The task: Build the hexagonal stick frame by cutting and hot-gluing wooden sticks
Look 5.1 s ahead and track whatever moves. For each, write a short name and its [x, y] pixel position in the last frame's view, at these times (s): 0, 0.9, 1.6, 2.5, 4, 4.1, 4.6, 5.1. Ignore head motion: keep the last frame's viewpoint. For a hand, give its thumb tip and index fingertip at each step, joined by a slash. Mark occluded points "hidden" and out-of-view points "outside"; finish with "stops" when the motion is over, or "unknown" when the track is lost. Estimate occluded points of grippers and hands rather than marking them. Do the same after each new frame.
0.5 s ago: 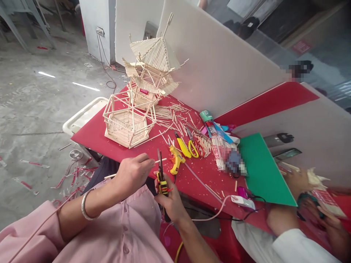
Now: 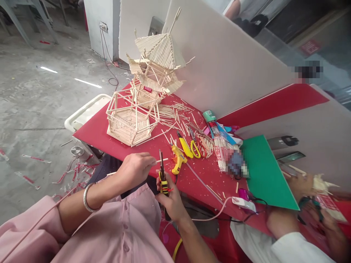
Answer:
yellow and black cutting pliers: [163, 183] [163, 184] [160, 174] [164, 175] [158, 184] [158, 184] [158, 183] [158, 187]
long thin wooden stick: [154, 162] [152, 158] [138, 159] [134, 165] [140, 162] stops
left hand: [153, 161]/[151, 169] [151, 157]/[152, 161] [142, 157]/[142, 162] [140, 163]/[140, 169] [140, 160]/[143, 164] stops
right hand: [158, 195]/[158, 183] [155, 196]/[152, 179] [165, 184]/[166, 173] [159, 180]/[161, 171] [154, 192]/[153, 191] [154, 192]/[154, 191] [153, 192]/[154, 191] [154, 198]/[154, 194]

